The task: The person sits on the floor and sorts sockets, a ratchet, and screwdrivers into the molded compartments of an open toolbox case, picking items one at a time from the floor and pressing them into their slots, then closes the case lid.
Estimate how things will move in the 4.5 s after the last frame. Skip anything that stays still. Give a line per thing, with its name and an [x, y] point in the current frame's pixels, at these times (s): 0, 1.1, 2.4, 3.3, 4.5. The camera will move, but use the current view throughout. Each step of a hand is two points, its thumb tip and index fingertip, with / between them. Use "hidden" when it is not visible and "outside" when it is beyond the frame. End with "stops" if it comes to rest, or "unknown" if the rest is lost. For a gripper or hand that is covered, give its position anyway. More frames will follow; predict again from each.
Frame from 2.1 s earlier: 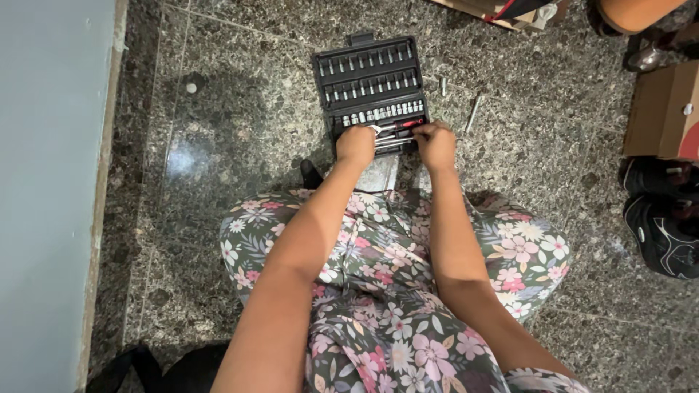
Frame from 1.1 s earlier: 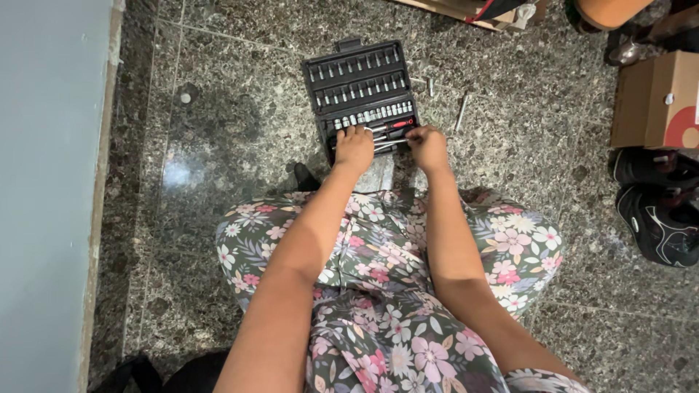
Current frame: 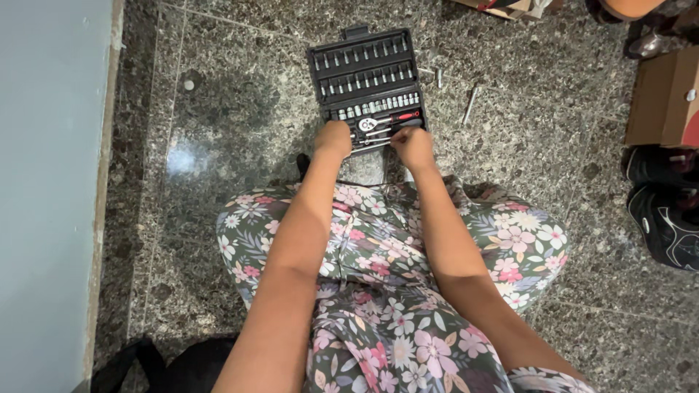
long steel extension bar: [370, 146] [366, 149] [342, 162] stops
medium steel extension bar: [470, 105] [470, 105] [462, 100] [357, 136] [343, 112]
left hand: [341, 139]/[341, 136] [337, 131]/[339, 129] [335, 129]/[324, 124] [353, 140]/[351, 139] [346, 113]/[342, 114]
right hand: [394, 144]/[394, 139] [393, 147]/[389, 143] [461, 110]/[460, 110] [397, 126]/[395, 126] [375, 158]/[372, 155]

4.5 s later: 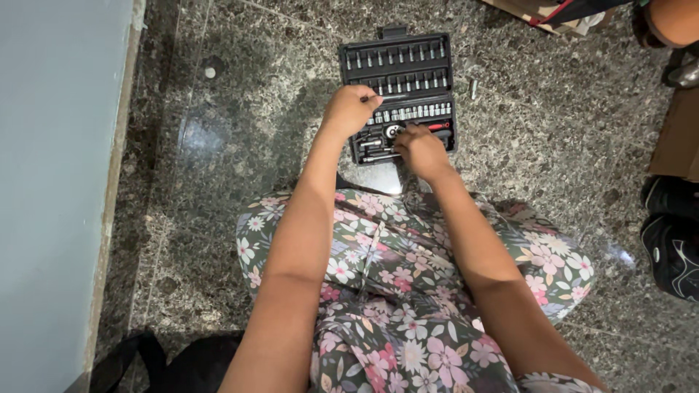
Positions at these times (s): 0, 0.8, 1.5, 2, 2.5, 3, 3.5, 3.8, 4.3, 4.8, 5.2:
medium steel extension bar: [384, 98] [385, 93] [385, 95] [383, 102] [415, 122] [423, 129] [418, 139] [416, 139] [415, 138] [424, 111] [419, 113]
left hand: [379, 99]/[374, 99] [382, 96]/[376, 98] [381, 96]/[375, 95] [380, 102]/[375, 100] [407, 124]/[404, 120] [417, 135]/[413, 131] [401, 143]/[402, 138] [393, 141]/[396, 143] [394, 138]/[397, 133] [431, 117]/[427, 114] [422, 116]/[423, 111]
right hand: [400, 150]/[398, 146] [426, 124]/[426, 123] [377, 157]/[370, 154] [409, 150]/[394, 140] [445, 125]/[444, 114] [444, 133]/[441, 126] [438, 142]/[440, 136] [436, 139]/[438, 135] [431, 135]/[437, 137] [442, 118]/[438, 112] [446, 119]/[442, 114]

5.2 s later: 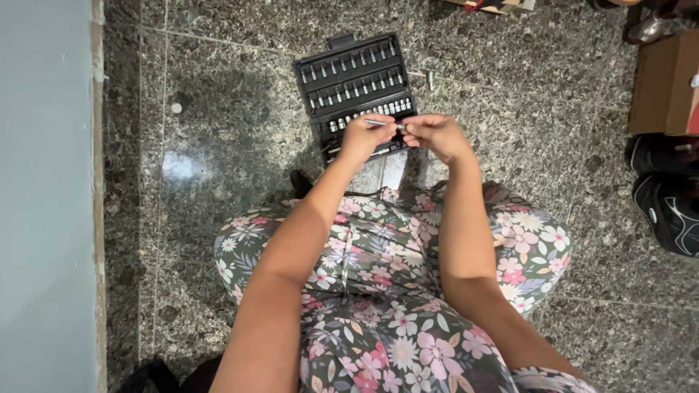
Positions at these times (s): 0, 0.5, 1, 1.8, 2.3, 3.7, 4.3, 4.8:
medium steel extension bar: [386, 124] [395, 141] [395, 143] [393, 174] stops
short steel socket adapter: [430, 81] [430, 81] [430, 81] [409, 101] [379, 290] [312, 176] [314, 156] [313, 156]
left hand: [392, 126]/[392, 120] [376, 148]/[379, 149] [378, 149]/[381, 149] [345, 135]/[343, 121] [384, 283]/[395, 267] [311, 162]/[310, 156] [311, 150]/[309, 144] [311, 149]/[311, 148]
right hand: [414, 126]/[409, 121] [413, 141]/[413, 135] [419, 126]/[416, 121] [417, 105]/[407, 99] [385, 268]/[386, 254] [413, 170]/[409, 165] [338, 182]/[333, 175] [362, 148]/[363, 146]

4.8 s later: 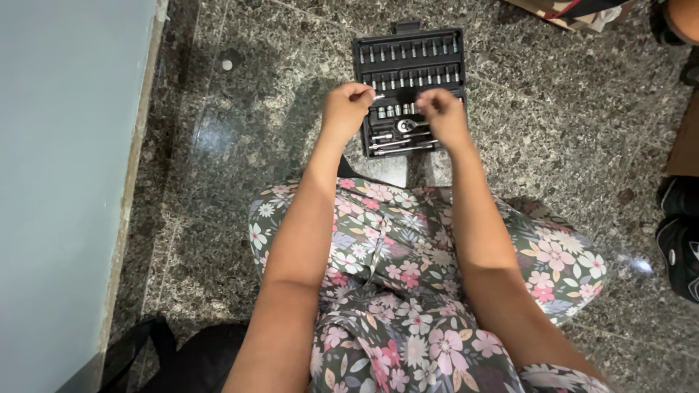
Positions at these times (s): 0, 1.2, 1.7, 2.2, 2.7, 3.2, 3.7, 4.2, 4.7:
short steel socket adapter: [377, 97] [375, 111] [376, 111] [375, 111] [388, 122] [384, 130] [385, 127] stops
left hand: [372, 94]/[371, 94] [376, 113]/[374, 105] [376, 114]/[375, 106] [376, 115]/[375, 106] [382, 120]/[384, 114] [384, 103]/[375, 98] stops
right hand: [419, 104]/[421, 103] [443, 135]/[447, 131] [428, 140]/[423, 135] [404, 148]/[403, 144] [390, 130]/[390, 117] [388, 131]/[378, 127] [373, 130]/[382, 125] [407, 134]/[396, 127] [487, 123]/[486, 121]

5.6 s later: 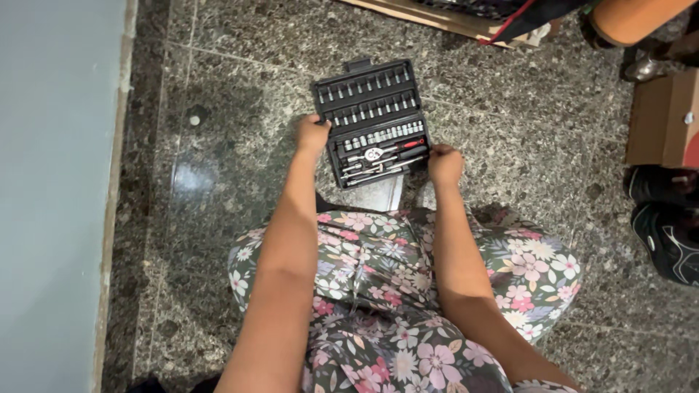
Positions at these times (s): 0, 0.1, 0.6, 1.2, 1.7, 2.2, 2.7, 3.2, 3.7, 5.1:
black plastic toolbox case: [371, 123] [370, 123] [368, 125] [369, 132] [384, 166] [379, 165] [375, 158] [375, 151] [378, 146] [378, 143]
left hand: [331, 120]/[320, 116] [330, 120]/[320, 116] [327, 128]/[319, 118] [326, 142]/[318, 115] [325, 170]/[333, 156] [362, 194]/[374, 177] [363, 192]/[370, 168] [354, 177]/[358, 141] [352, 172]/[362, 134] [380, 142]/[370, 145]
right hand: [434, 151]/[435, 147] [433, 152]/[433, 148] [431, 152]/[431, 147] [435, 133]/[422, 130] [400, 164]/[401, 167] [403, 173]/[401, 177] [393, 180]/[382, 147] [390, 183]/[362, 139] [385, 180]/[364, 127] [396, 148]/[414, 135]

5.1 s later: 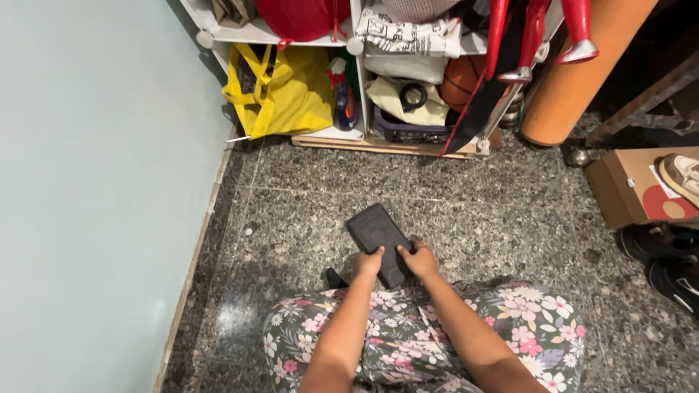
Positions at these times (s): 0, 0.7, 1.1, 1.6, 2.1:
left hand: [385, 246]/[378, 250] [384, 240]/[373, 234] [393, 239]/[392, 233] [429, 266]/[426, 235] outside
right hand: [398, 248]/[412, 239] [404, 246]/[402, 252] [396, 253]/[396, 250] [411, 238]/[386, 232] [455, 244]/[447, 229]

